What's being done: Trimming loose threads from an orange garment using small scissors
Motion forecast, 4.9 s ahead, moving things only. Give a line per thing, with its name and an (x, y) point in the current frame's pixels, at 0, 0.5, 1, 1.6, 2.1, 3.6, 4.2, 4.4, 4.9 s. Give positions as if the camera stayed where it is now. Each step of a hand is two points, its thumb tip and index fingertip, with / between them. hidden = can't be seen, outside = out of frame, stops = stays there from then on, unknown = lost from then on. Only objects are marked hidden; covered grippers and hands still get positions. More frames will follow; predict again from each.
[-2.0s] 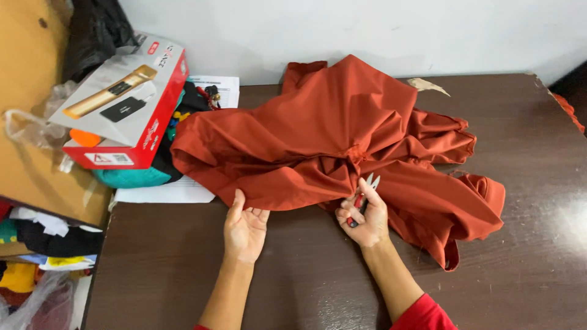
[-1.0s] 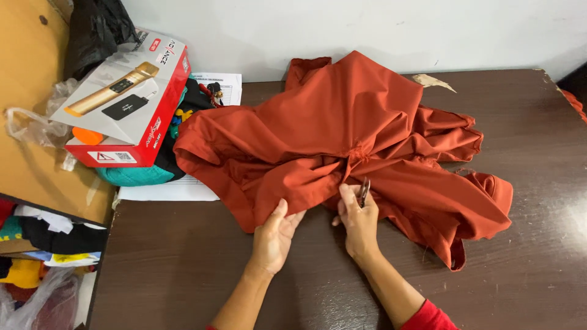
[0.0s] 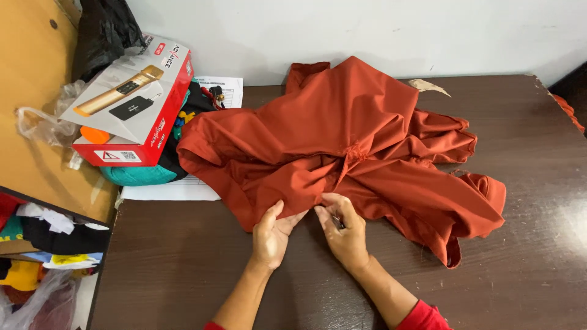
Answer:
small scissors (thread snips): (338, 221) (327, 228) (338, 219) (333, 222) (357, 209) (351, 202) (344, 208) (345, 208) (328, 262)
left hand: (283, 207)/(301, 204) (302, 204)/(300, 200) (297, 201)/(294, 191) (315, 216)/(306, 197) (311, 223)/(314, 218) (306, 209)/(300, 198) (308, 208)/(306, 201) (312, 212)/(311, 209) (302, 206)/(302, 205)
right hand: (319, 209)/(323, 196) (315, 221)/(312, 223) (319, 209)/(323, 201) (323, 207)/(317, 208) (342, 195)/(345, 196) (331, 203)/(329, 203) (323, 209)/(322, 204) (323, 207)/(323, 204) (314, 279)/(318, 278)

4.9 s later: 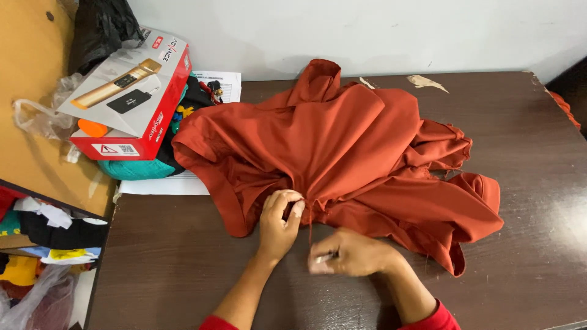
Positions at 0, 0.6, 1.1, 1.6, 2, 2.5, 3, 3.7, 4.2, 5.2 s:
small scissors (thread snips): (326, 258) (334, 205) (330, 207) (332, 206) (328, 206) (324, 223) (325, 269) (361, 210) (341, 213) (338, 224)
left hand: (300, 202)/(300, 201) (302, 201)/(302, 200) (306, 204)/(306, 204) (306, 204)/(306, 205) (308, 204)/(307, 206) (291, 195)/(294, 200) (288, 192)/(290, 201) (292, 194)/(296, 199) (311, 205)/(306, 198) (292, 193)/(292, 193)
right hand: (312, 274)/(315, 273) (325, 209)/(331, 201) (326, 214)/(330, 204) (328, 213)/(333, 200) (327, 210)/(330, 202) (309, 226)/(321, 209) (305, 289)/(306, 285) (341, 194)/(340, 193) (313, 207)/(317, 195) (312, 229)/(312, 213)

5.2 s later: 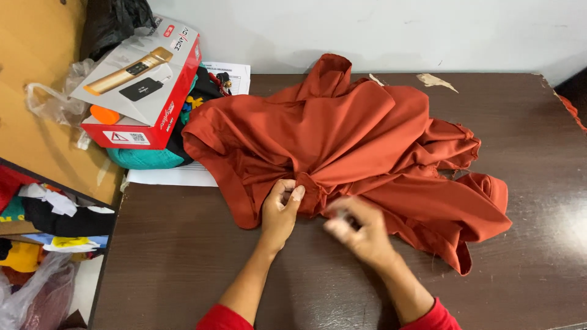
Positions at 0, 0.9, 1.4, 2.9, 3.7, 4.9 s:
small scissors (thread snips): (348, 219) (342, 202) (331, 214) (346, 226) (336, 205) (345, 203)
left hand: (300, 188)/(300, 187) (309, 191)/(304, 189) (307, 189)/(304, 188) (328, 214)/(325, 204) (309, 191)/(307, 196) (296, 187)/(299, 185)
right hand: (322, 223)/(321, 207) (334, 201)/(331, 194) (319, 215)/(321, 201) (328, 215)/(323, 217) (330, 213)/(338, 205) (326, 203)/(335, 192)

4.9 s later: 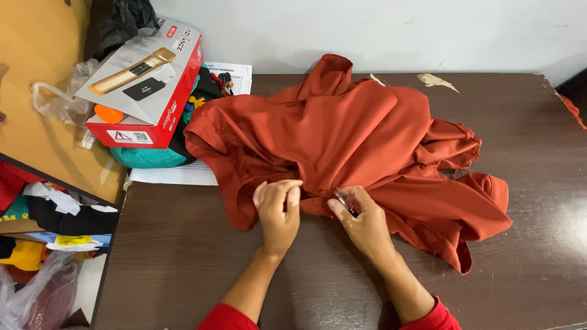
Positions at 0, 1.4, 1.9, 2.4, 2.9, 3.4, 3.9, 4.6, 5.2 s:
small scissors (thread snips): (346, 203) (337, 208) (343, 203) (327, 215) (324, 210) (337, 210) (337, 213) stops
left hand: (298, 187)/(301, 185) (313, 196)/(314, 201) (314, 194)/(315, 193) (315, 194)/(311, 205) (314, 194)/(311, 204) (310, 190)/(307, 201) (310, 191)/(307, 203) (314, 194)/(311, 205) (315, 195)/(312, 205)
right hand: (327, 202)/(336, 192) (322, 211)/(322, 217) (328, 207)/(326, 210) (324, 216)/(320, 204) (328, 219)/(327, 207) (325, 218)/(331, 208) (334, 222)/(338, 208) (331, 221)/(333, 207) (331, 219)/(331, 211)

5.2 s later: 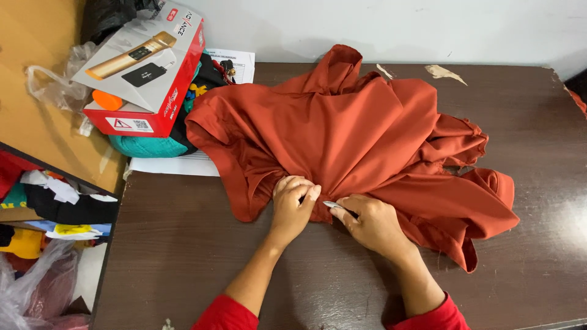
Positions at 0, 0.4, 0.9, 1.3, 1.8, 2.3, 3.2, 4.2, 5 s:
small scissors (thread snips): (338, 207) (334, 202) (378, 196) (361, 200) (331, 210) (346, 200) (354, 194) (348, 199) (369, 198)
left hand: (319, 188)/(316, 198) (322, 192)/(323, 198) (325, 196)/(321, 191) (324, 194)/(319, 190) (315, 184)/(312, 186) (314, 183)/(311, 184) (314, 185)/(310, 190) (328, 193)/(323, 187) (322, 189)/(318, 185)
right hand: (335, 213)/(335, 205) (326, 212)/(328, 196) (360, 203)/(359, 216) (337, 208)/(342, 209) (324, 216)/(329, 202) (323, 205)/(335, 192) (340, 188)/(337, 190) (331, 193)/(331, 196) (348, 186)/(355, 177)

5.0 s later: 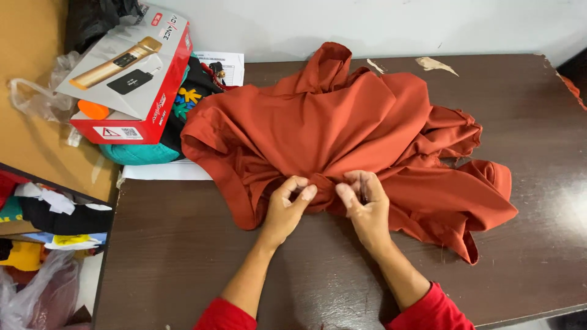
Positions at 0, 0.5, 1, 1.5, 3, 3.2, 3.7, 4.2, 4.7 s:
small scissors (thread snips): (361, 194) (389, 183) (365, 197) (356, 192) (346, 201) (344, 200) (345, 194) (371, 190) (343, 203)
left hand: (315, 188)/(311, 184) (323, 195)/(317, 190) (326, 202)/(321, 195) (318, 192)/(318, 190) (326, 201)/(324, 197) (325, 203)/(325, 199) (327, 202)/(326, 198) (293, 179)/(300, 183) (275, 172)/(288, 188)
right hand: (340, 184)/(347, 174) (374, 173)/(365, 177) (349, 183)/(344, 185) (347, 192)/(334, 199) (340, 210)/(344, 200) (338, 209)/(338, 201) (330, 201)/(334, 186) (353, 181)/(351, 187) (322, 217)/(329, 183)

